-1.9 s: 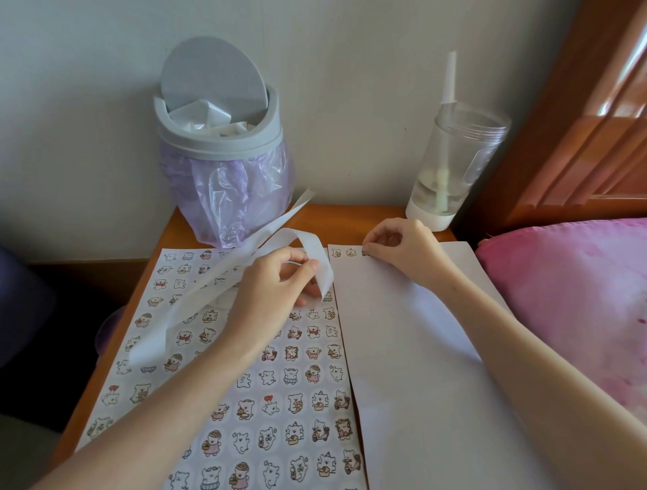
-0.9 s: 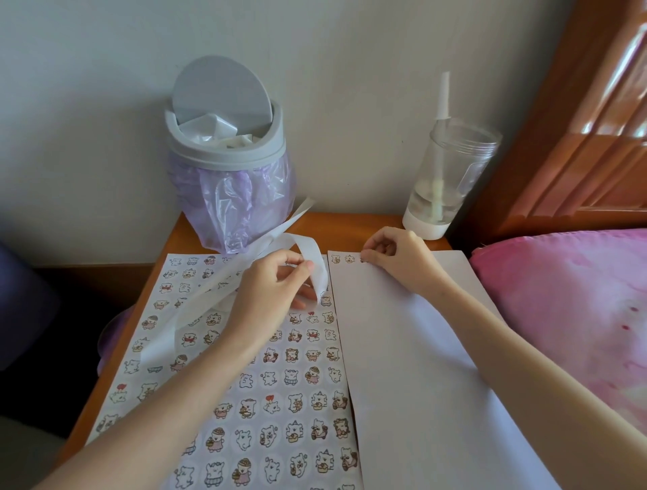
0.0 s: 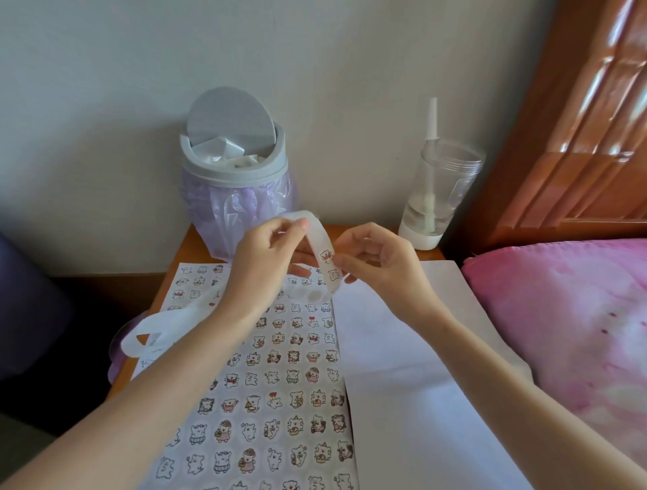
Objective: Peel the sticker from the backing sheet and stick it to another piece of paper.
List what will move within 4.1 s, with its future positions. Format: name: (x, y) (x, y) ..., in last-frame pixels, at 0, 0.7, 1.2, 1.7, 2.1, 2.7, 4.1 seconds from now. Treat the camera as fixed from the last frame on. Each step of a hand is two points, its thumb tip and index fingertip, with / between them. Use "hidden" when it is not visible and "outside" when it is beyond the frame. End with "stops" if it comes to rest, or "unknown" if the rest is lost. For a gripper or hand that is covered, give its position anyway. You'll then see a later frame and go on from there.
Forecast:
long white sticker backing strip: (217, 295) (242, 279) (252, 267) (255, 265) (256, 270) (256, 275) (256, 277)
small cartoon sticker: (327, 256) (334, 264) (337, 271) (379, 258) (377, 265) stops
small cartoon sticker: (334, 274) (336, 282) (337, 286) (334, 293) (338, 301) stops
left hand: (304, 218)/(315, 230) (324, 251)/(335, 260) (323, 255)/(334, 265) (317, 265)/(325, 272) (322, 273)/(330, 271) (321, 274)/(333, 280) (321, 276)/(332, 280)
right hand: (334, 260)/(338, 249) (340, 262)/(334, 257) (343, 262)/(341, 264) (386, 254)/(383, 256) (380, 262)/(379, 263) (375, 260)/(376, 261) (365, 263)/(378, 256)

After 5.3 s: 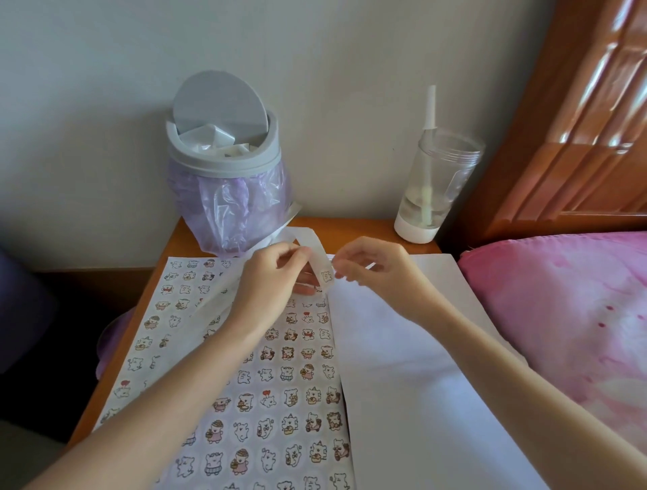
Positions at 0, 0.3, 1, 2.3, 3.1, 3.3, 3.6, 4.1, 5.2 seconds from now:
small cartoon sticker: (327, 275) (328, 267) (337, 268) (339, 268) (394, 250) (386, 255) stops
small cartoon sticker: hidden hidden (339, 282) (340, 283) (335, 292) (337, 299) stops
left hand: (306, 249)/(317, 256) (306, 239)/(319, 249) (326, 251)/(334, 260) (328, 254)/(340, 262) (317, 263)/(325, 269) (321, 265)/(327, 263) (322, 267)/(325, 266) stops
right hand: (336, 263)/(333, 263) (335, 264)/(336, 251) (344, 264)/(338, 259) (342, 265)/(338, 260) (398, 248)/(400, 250) (392, 252)/(390, 254) (391, 252)/(391, 255) (387, 255)/(387, 257) (386, 255)/(386, 257)

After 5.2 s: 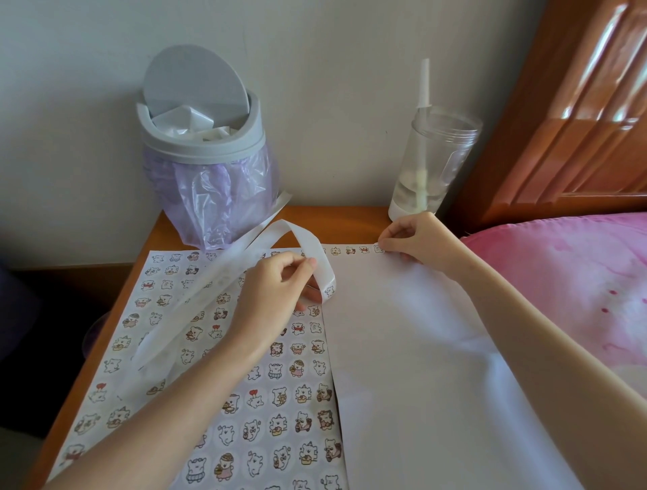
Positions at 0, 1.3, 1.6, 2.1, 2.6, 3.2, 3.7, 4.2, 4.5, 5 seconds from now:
small cartoon sticker: (330, 291) (329, 292) (330, 293) (329, 267) (328, 260) (329, 262) (391, 235) (393, 245) stops
left hand: (311, 258)/(317, 261) (311, 263)/(323, 269) (312, 263)/(322, 267) (303, 235)/(312, 243) (313, 241)/(325, 256) (316, 247)/(328, 260) (312, 252)/(323, 259) (316, 261)/(325, 272) stops
right hand: (380, 243)/(380, 245) (372, 242)/(384, 235) (374, 246)/(384, 233) (330, 256)/(327, 248) (333, 257)/(330, 249) (335, 259)/(332, 254) (393, 231)/(394, 233) (394, 239)/(396, 243) stops

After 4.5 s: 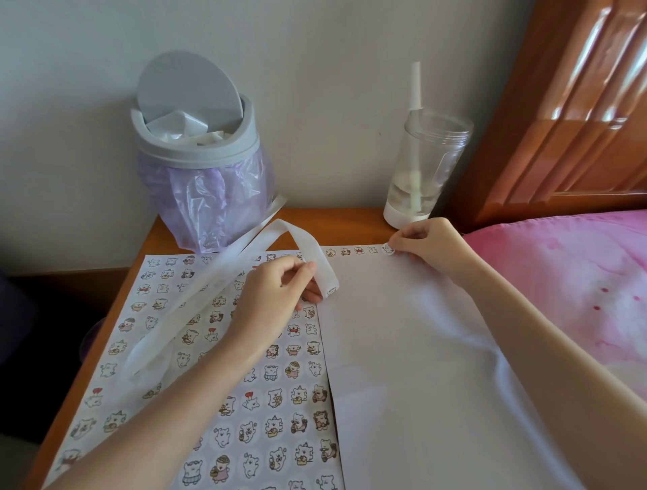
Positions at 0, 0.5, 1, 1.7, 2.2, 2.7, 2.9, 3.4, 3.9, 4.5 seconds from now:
small cartoon sticker: (331, 290) (331, 290) (331, 291) (331, 291) (331, 291) (334, 270) (331, 269) (332, 266) (337, 270) (392, 245)
small cartoon sticker: hidden hidden hidden hidden hidden hidden hidden (342, 285) (341, 288) (330, 293)
small cartoon sticker: hidden hidden hidden hidden hidden hidden hidden (346, 299) (343, 304) (335, 312)
left hand: (311, 263)/(320, 272) (311, 263)/(319, 270) (311, 263)/(319, 271) (311, 264)/(320, 274) (311, 262)/(320, 272) (304, 239)/(319, 250) (301, 239)/(315, 247) (322, 248)/(335, 261) (326, 256)/(336, 264) (319, 262)/(329, 268)
right hand: (389, 243)/(389, 246) (389, 241)/(388, 245) (388, 245)/(388, 246) (383, 243)/(394, 238) (387, 247)/(393, 239) (364, 235)/(360, 239) (335, 258)/(331, 250) (337, 262)/(333, 257) (335, 261)/(339, 259) (391, 245)/(394, 246)

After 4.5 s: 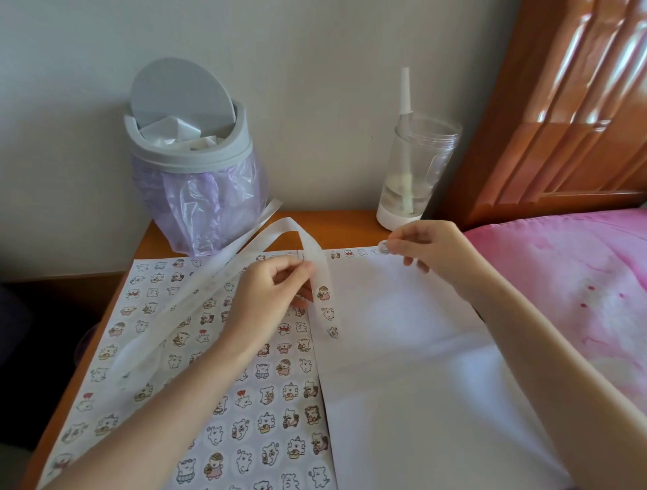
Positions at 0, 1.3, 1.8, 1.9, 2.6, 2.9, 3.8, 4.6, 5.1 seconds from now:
small cartoon sticker: (323, 294) (324, 300) (325, 300) (324, 300) (323, 301) (320, 293) (325, 272) (406, 237) (406, 248)
small cartoon sticker: (329, 313) (329, 319) (329, 319) (329, 319) (329, 319) (326, 312) (332, 290) (329, 299) (330, 299)
right hand: (383, 246)/(386, 247) (391, 241)/(391, 243) (391, 240)/(390, 241) (391, 242)/(390, 244) (389, 241)/(395, 239) (399, 234)/(394, 233) (329, 268)/(326, 263) (409, 233)/(409, 235) (408, 243)/(407, 246)

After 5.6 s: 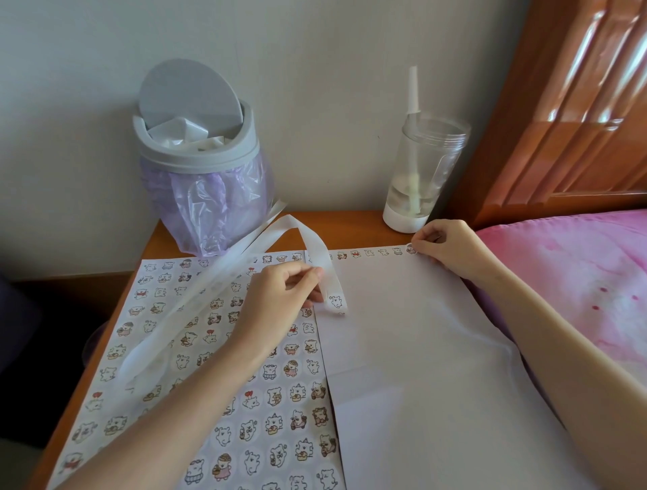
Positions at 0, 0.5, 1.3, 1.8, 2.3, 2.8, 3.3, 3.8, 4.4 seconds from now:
small cartoon sticker: (337, 300) (335, 301) (336, 301) (329, 283) (333, 273) (336, 278) (418, 241) (423, 247) (424, 247)
left hand: (318, 268)/(328, 273) (318, 268)/(328, 274) (319, 269)/(327, 275) (307, 247)/(319, 261) (317, 250)/(332, 265) (322, 260)/(333, 267) (324, 268)/(331, 279) stops
right hand: (415, 243)/(413, 244) (413, 245)/(411, 245) (401, 245)/(414, 239) (351, 253)/(351, 254) (337, 270)/(335, 263) (341, 269)/(337, 270) (422, 236)/(421, 239) (427, 240)/(427, 243) (428, 239)/(425, 243)

